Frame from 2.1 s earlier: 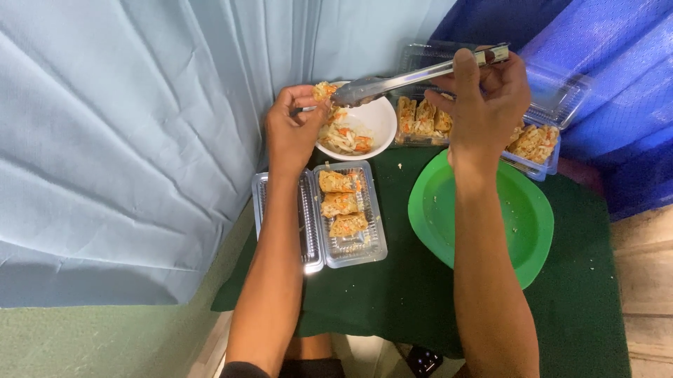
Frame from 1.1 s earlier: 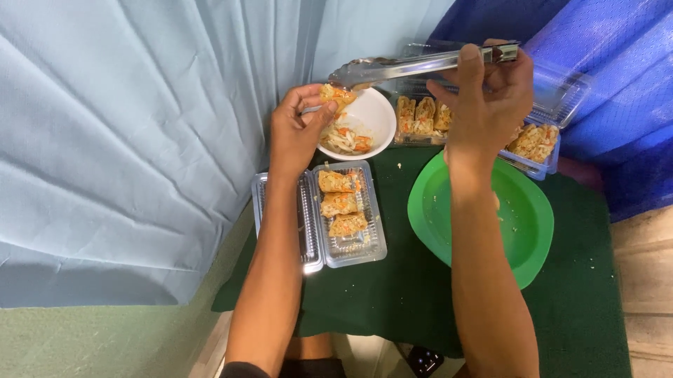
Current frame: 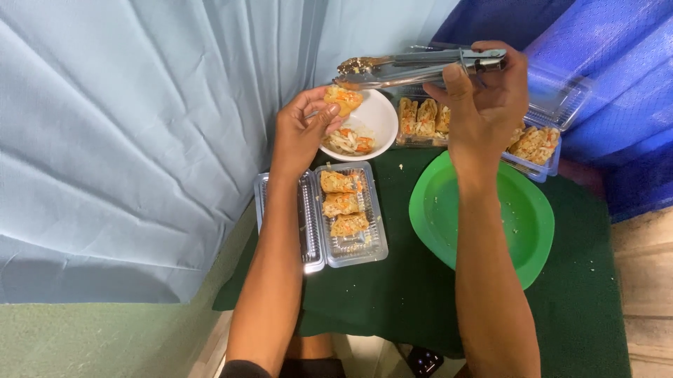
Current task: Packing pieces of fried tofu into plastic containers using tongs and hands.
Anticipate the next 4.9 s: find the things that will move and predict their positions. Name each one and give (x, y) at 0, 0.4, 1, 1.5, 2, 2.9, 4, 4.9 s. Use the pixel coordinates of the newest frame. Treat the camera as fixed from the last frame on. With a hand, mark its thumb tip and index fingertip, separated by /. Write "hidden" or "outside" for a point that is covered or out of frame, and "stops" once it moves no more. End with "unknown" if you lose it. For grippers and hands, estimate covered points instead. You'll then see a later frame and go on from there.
metal tongs: (419, 68) (439, 62) (404, 90) (412, 89) (430, 87) (377, 129) (377, 138) (377, 138)
stuffed fried tofu piece: (343, 100) (343, 100) (342, 104) (342, 101) (337, 98) (340, 101) (336, 200) (347, 250)
left hand: (336, 111)/(331, 91) (335, 111)/(330, 91) (340, 107)/(329, 89) (336, 107)/(327, 90) (328, 103)/(321, 88) (333, 111)/(328, 93) (334, 217)/(320, 196) (343, 267)/(333, 249)
right hand: (448, 69)/(480, 47) (503, 58)/(499, 65) (457, 78)/(457, 92) (465, 76)/(466, 91) (482, 74)/(484, 88) (391, 142)/(415, 134) (367, 194)/(369, 186) (378, 251)/(372, 242)

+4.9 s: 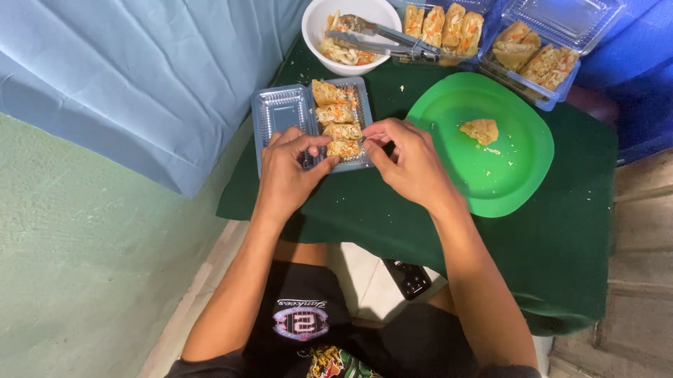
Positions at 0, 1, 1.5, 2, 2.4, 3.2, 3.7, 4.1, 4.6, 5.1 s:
left hand: (337, 162)/(328, 144) (333, 164)/(321, 147) (329, 166)/(323, 155) (327, 163)/(324, 155) (326, 164)/(320, 153) (298, 122)/(298, 129) (285, 112)/(289, 115) (325, 65)/(332, 70) (339, 48)/(346, 59) (377, 42)/(379, 51)
right hand: (371, 147)/(366, 136) (372, 140)/(371, 130) (345, 156)/(336, 148) (346, 152)/(331, 150) (349, 149)/(337, 149) (371, 146)/(368, 142) (369, 140)/(364, 136) (373, 134)/(366, 132) (375, 121)/(367, 113) (430, 68)/(417, 75)

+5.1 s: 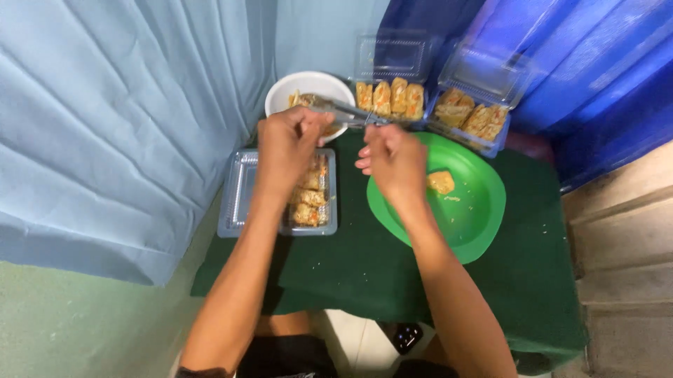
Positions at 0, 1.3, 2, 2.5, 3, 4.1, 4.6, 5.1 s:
fried tofu pocket: (440, 183) (440, 183) (440, 183) (440, 183) (448, 180) (442, 152) (436, 151) (424, 143)
left hand: (324, 121)/(327, 128) (304, 73)/(329, 50) (285, 66)/(309, 34) (363, 134)/(368, 109) (435, 178)/(442, 162) (429, 153)/(440, 148) (424, 158)/(429, 151) (417, 146)/(415, 145)
right hand: (375, 135)/(365, 142) (333, 78)/(317, 83) (342, 71)/(328, 47) (382, 141)/(371, 118) (454, 192)/(448, 170) (442, 155)/(446, 141) (452, 154)/(453, 143) (443, 190)/(418, 172)

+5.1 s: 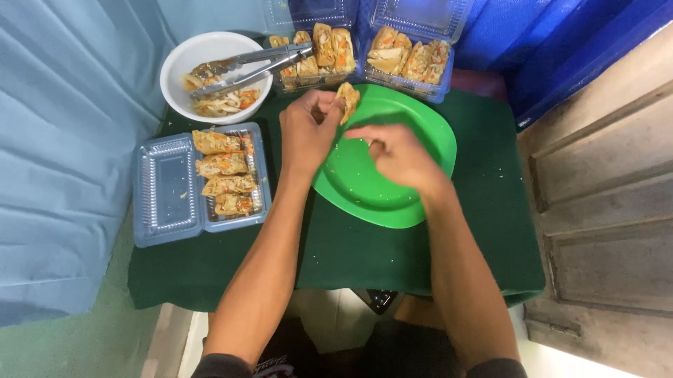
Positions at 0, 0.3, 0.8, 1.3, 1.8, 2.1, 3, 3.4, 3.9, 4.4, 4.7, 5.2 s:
fried tofu pocket: (347, 101) (341, 98) (339, 102) (337, 101) (333, 102) (336, 103) (331, 103) (331, 94) (136, 77) (126, 93) (130, 94) (156, 97)
left hand: (340, 106)/(339, 105) (333, 102)/(334, 104) (331, 105)/(332, 108) (331, 104)/(331, 106) (327, 105)/(326, 107) (330, 105)/(328, 108) (326, 106)/(326, 109) (329, 101)/(329, 101) (138, 80)/(146, 83) (133, 98)/(137, 98) (137, 99)/(142, 100) (165, 106)/(163, 101)
right hand: (380, 152)/(349, 136) (378, 167)/(330, 151) (395, 154)/(396, 162) (370, 165)/(339, 138) (375, 198)/(337, 190) (378, 203)/(344, 193) (371, 211)/(358, 202) (371, 185)/(360, 155) (219, 153)/(203, 124) (201, 163)/(177, 131) (209, 156)/(177, 116) (213, 150)/(201, 142)

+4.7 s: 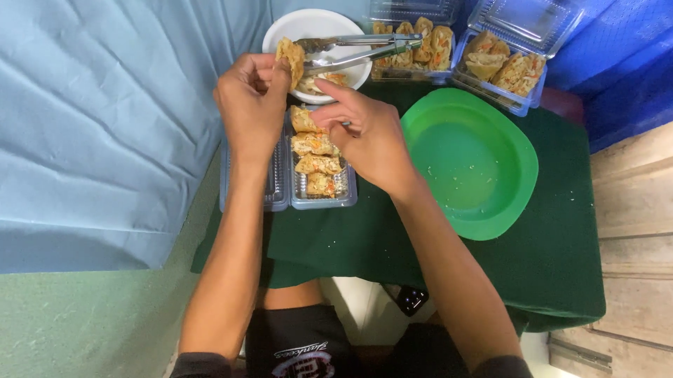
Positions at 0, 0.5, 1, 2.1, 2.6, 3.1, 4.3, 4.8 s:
fried tofu pocket: (290, 60) (308, 68) (416, 110) hidden (427, 129) (437, 143) (424, 150) (426, 145)
left hand: (282, 65)/(282, 67) (304, 76)/(302, 72) (428, 128)/(423, 123) (447, 148)/(425, 162) (442, 143)/(446, 123) (462, 149)/(465, 132) (446, 154)/(449, 139) (450, 151)/(449, 135)
right hand: (332, 133)/(318, 89) (340, 128)/(333, 118) (437, 125)/(436, 98) (466, 151)/(458, 158) (467, 149)/(463, 137) (478, 150)/(471, 140) (461, 142)/(462, 155) (462, 142)/(462, 156)

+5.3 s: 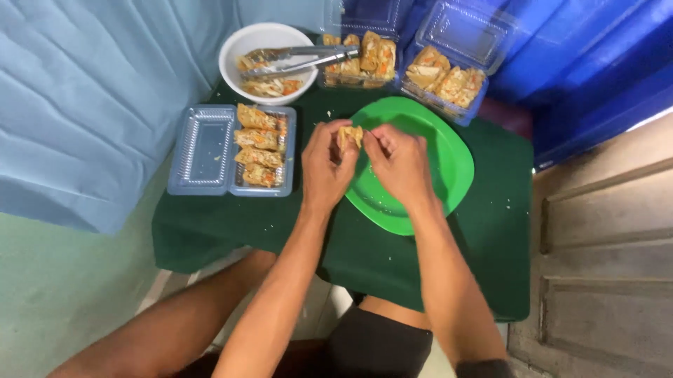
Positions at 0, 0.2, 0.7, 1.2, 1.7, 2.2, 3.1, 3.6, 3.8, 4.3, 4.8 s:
fried tofu pocket: (350, 136) (356, 128) (464, 95) (415, 112) (399, 141) stops
dark green tablecloth: (344, 202) (344, 202) (344, 202) (344, 202) (344, 202) (342, 190) (330, 201) (335, 202) (335, 202) (363, 200) (346, 196)
left hand: (353, 139)/(353, 123) (360, 132)/(362, 116) (467, 99)/(472, 82) (409, 117)/(406, 101) (359, 124)/(364, 102) (462, 97)/(451, 107) (493, 139)/(487, 114) (469, 120)/(466, 123) (404, 91)/(406, 95) (220, 30)/(226, 28) outside/(246, 16)
right hand: (370, 136)/(369, 146) (456, 140)/(447, 133) (482, 132)/(491, 114) (491, 120)/(489, 103) (488, 134)/(488, 119) (528, 119)/(531, 119) (519, 128)/(514, 125) (506, 121)/(499, 114) (454, 112)/(447, 104) (317, 71)/(314, 60) (367, 81)/(364, 68)

